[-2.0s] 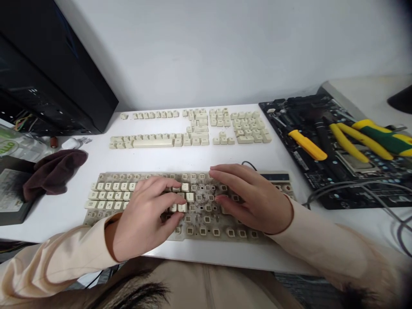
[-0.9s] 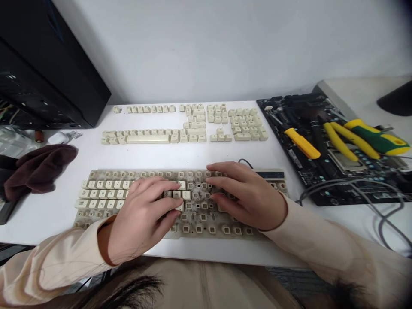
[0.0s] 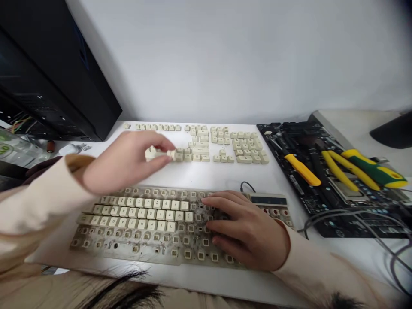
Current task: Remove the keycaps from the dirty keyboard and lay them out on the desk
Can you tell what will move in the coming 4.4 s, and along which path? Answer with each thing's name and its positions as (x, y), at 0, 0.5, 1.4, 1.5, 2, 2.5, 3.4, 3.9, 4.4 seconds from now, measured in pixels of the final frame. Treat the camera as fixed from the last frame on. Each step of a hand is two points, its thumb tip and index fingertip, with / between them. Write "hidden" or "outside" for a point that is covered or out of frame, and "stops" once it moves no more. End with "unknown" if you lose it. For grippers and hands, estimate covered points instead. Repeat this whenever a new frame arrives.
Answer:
cream square keycap: (171, 154) hidden hidden hidden hidden hidden hidden (185, 145) (185, 145)
left hand: (172, 157)/(174, 153) (181, 132)/(182, 137) (181, 143)/(183, 142) (181, 144)/(183, 143) (183, 145)/(183, 144) (183, 144)/(184, 144) (185, 140)/(185, 141) (195, 214)/(205, 205) (188, 220)/(201, 215)
right hand: (217, 234)/(209, 232) (217, 236)/(211, 232) (219, 234)/(212, 232) (218, 232)/(212, 231) (216, 228)/(212, 230) (215, 228)/(212, 230) (215, 227)/(212, 229) (215, 230)/(211, 230) (218, 225)/(213, 227)

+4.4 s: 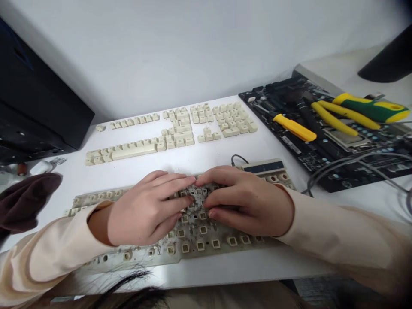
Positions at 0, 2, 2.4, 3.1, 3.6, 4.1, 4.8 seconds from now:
cream square keycap: hidden (156, 177) (162, 181) (173, 185) (183, 188) (164, 172) (161, 172)
left hand: (177, 210)/(192, 202) (156, 178)/(159, 175) (167, 186)/(166, 180) (173, 190)/(176, 181) (183, 192)/(190, 181) (165, 172)/(172, 166) (164, 180)/(166, 167)
right hand: (209, 208)/(206, 212) (208, 206)/(199, 201) (207, 205)/(198, 202) (200, 245)/(180, 207) (199, 244)/(180, 206) (200, 242)/(181, 208) (201, 238)/(181, 208)

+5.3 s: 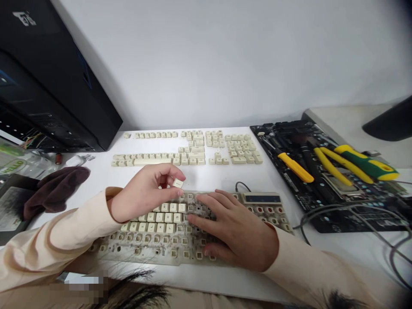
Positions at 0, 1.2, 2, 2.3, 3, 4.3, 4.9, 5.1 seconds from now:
cream square keycap: (178, 184) (178, 138) hidden hidden hidden (183, 147) stops
left hand: (184, 192)/(182, 182) (175, 141)/(181, 140) (182, 144)/(186, 138) (183, 144)/(186, 138) (183, 144)/(186, 139) (184, 210)/(193, 199) (185, 226)/(181, 187) (185, 228)/(176, 196)
right hand: (201, 249)/(189, 219) (203, 251)/(189, 220) (203, 250)/(188, 218) (203, 250)/(189, 218) (202, 250)/(188, 218) (204, 234)/(194, 207) (193, 208)/(192, 207) (183, 207)/(189, 215)

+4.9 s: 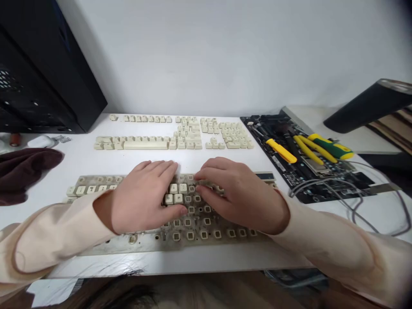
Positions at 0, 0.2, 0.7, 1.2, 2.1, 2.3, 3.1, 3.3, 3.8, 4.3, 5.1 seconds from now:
cream square keycap: (183, 187) (182, 187) hidden hidden hidden hidden (178, 184) (181, 180) (186, 121) (177, 114) hidden
left hand: (186, 206)/(180, 168) (187, 209)/(174, 178) (189, 212)/(174, 187) (191, 215)/(168, 192) (192, 217)/(170, 185) (192, 215)/(171, 181) (177, 188)/(178, 179) (179, 182)/(178, 172) (175, 178)/(180, 173) (179, 190)/(184, 190) (172, 174)/(181, 169)
right hand: (197, 184)/(194, 185) (184, 187)/(189, 195) (177, 180)/(185, 192) (174, 172)/(182, 181) (179, 168)/(185, 185) (178, 156)/(196, 180) (163, 159)/(177, 167) (181, 179)/(178, 174) (192, 124)/(179, 126) (182, 114)/(174, 114) (176, 121)/(169, 125)

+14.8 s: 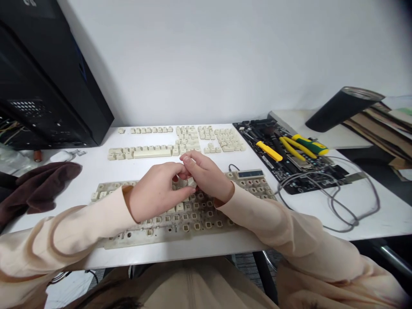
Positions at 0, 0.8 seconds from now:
cream square keycap: (191, 181) (173, 168)
left hand: (192, 186)/(186, 184) (180, 172)/(175, 172)
right hand: (181, 158)/(180, 164) (208, 173)/(198, 174)

